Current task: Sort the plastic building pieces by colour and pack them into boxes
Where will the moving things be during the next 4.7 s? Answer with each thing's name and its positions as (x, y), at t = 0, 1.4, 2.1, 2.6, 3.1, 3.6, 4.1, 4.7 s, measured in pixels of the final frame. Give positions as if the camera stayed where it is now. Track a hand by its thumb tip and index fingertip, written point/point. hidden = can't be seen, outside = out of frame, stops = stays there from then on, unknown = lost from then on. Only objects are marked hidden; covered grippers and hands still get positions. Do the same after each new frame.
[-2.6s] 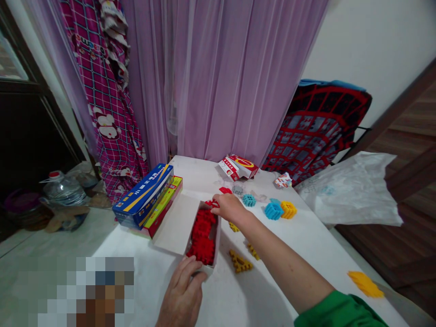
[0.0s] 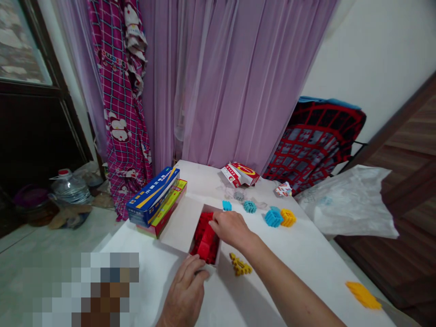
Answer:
left hand: (194, 280)/(209, 274) (193, 281)/(209, 275) (193, 281)/(209, 275) (195, 280)/(209, 276) (194, 280)/(209, 275) (194, 279)/(209, 275) (194, 280)/(210, 274) (168, 254)/(166, 246)
right hand: (211, 222)/(214, 225) (222, 235)/(216, 229) (216, 239)/(215, 230) (209, 247)/(212, 240) (215, 230)/(217, 232) (213, 245)/(211, 242) (215, 244)/(211, 242) (227, 206)/(223, 199)

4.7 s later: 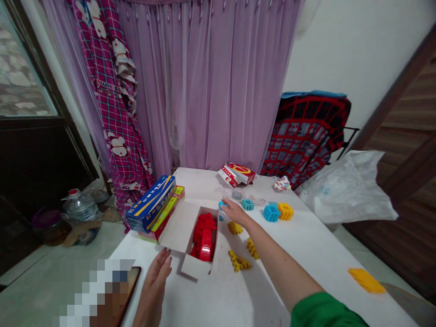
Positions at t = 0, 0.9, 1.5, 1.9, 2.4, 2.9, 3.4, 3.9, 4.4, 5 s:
red carton with white label: (203, 239) (203, 239) (209, 253) (207, 251) (207, 250) (205, 249) (206, 249) (205, 251) (205, 252) (206, 249)
smooth curved red piece: (206, 244) (206, 244) (202, 255) (202, 254) (198, 250) (196, 250) (197, 250) (193, 250) (194, 253) hidden
left hand: (167, 255)/(166, 249) (199, 278)/(198, 279) (187, 253)/(185, 250) (184, 261)/(187, 255) (177, 242)/(180, 235) (182, 223)/(180, 207) (182, 223)/(182, 204) (182, 226)/(183, 215) (176, 241)/(179, 231) (179, 248)/(183, 239)
right hand: (222, 207)/(219, 200) (218, 200)/(217, 206) (233, 229)/(227, 230) (231, 235)/(227, 240) (238, 237)/(236, 243) (222, 204)/(221, 208) (228, 213)/(223, 212) (232, 218)/(228, 217) (234, 234)/(227, 232) (231, 252)/(224, 242)

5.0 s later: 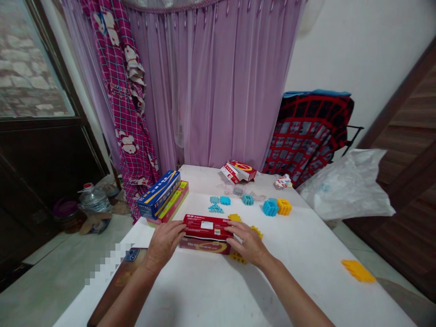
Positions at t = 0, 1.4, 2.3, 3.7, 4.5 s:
red carton with white label: (206, 234) (206, 232) (207, 231) (196, 219) (197, 188)
left hand: (183, 232)/(186, 225) (193, 237)/(198, 231) (197, 242)/(202, 219) (185, 245)/(181, 229) (195, 204)/(196, 192)
right hand: (229, 237)/(223, 229) (227, 241)/(222, 235) (263, 235)/(255, 228) (208, 228)/(202, 222) (205, 195)/(201, 194)

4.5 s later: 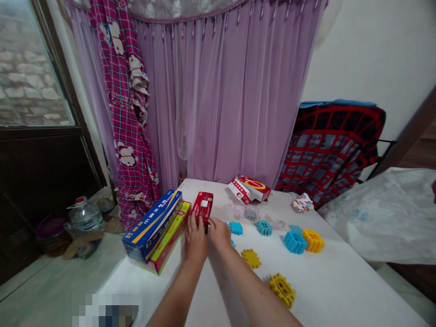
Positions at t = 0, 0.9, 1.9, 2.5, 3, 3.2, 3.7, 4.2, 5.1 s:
red carton with yellow ring: (252, 188) (252, 188) (252, 188) (262, 196) (203, 320) outside outside outside (180, 316)
left hand: (199, 233)/(201, 217) (204, 230)/(204, 213) (203, 239)/(201, 225) (200, 239)/(198, 230) (145, 319)/(150, 288) outside/(169, 306) (170, 323)/(174, 317) outside outside
right hand: (211, 222)/(206, 220) (268, 236)/(258, 233) (275, 192)/(274, 193) (296, 186)/(288, 183) (246, 278)/(234, 280) (252, 289)/(240, 295) outside/(262, 324) outside outside

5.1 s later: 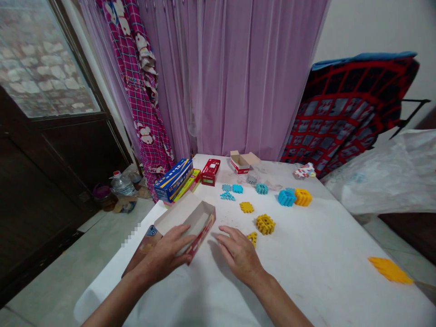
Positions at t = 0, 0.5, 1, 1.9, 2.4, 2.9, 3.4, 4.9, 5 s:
red carton with yellow ring: (193, 230) (193, 226) (198, 226) (207, 213) (208, 213) stops
golden yellow flat piece: (390, 270) (390, 270) (390, 270) (390, 270) (383, 259) (362, 257) (288, 219) stops
left hand: (187, 254)/(197, 238) (190, 254)/(203, 245) (192, 256)/(202, 249) (204, 235)/(214, 227) unknown
right hand: (223, 244)/(215, 238) (211, 235)/(200, 229) (212, 234)/(205, 228) (290, 237)/(283, 228) (371, 248)/(383, 243) (353, 253)/(357, 245) (286, 219)/(287, 210) (244, 231)/(250, 229) (250, 214)/(252, 214)

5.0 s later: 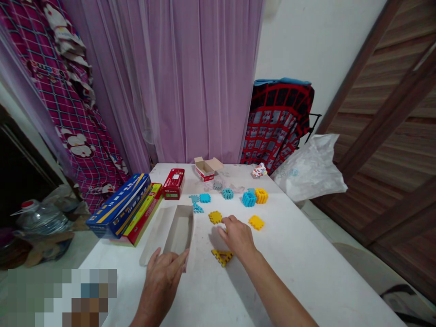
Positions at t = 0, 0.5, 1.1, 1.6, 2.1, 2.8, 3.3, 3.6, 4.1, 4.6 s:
red carton with yellow ring: (176, 235) (176, 234) (172, 244) stops
yellow toothed square piece: (215, 217) (212, 217) (211, 217) (210, 221) (211, 222) (208, 222) (208, 222) (208, 222) (205, 211) (176, 220)
left hand: (179, 264)/(187, 253) (178, 264)/(187, 252) (174, 277)/(185, 261) (175, 274)/(185, 260) (175, 274)/(184, 260) (176, 274)/(184, 260) (175, 275)/(185, 260) (175, 276)/(185, 262) (175, 275)/(187, 258) (176, 275)/(188, 258)
right hand: (219, 229)/(221, 227) (213, 221)/(213, 215) (210, 225)/(211, 213) (210, 230)/(209, 216) (212, 222)/(213, 211) (208, 226)/(211, 216) (209, 225)/(210, 218) (208, 226)/(209, 218) (204, 216)/(207, 208) (175, 231)/(177, 214)

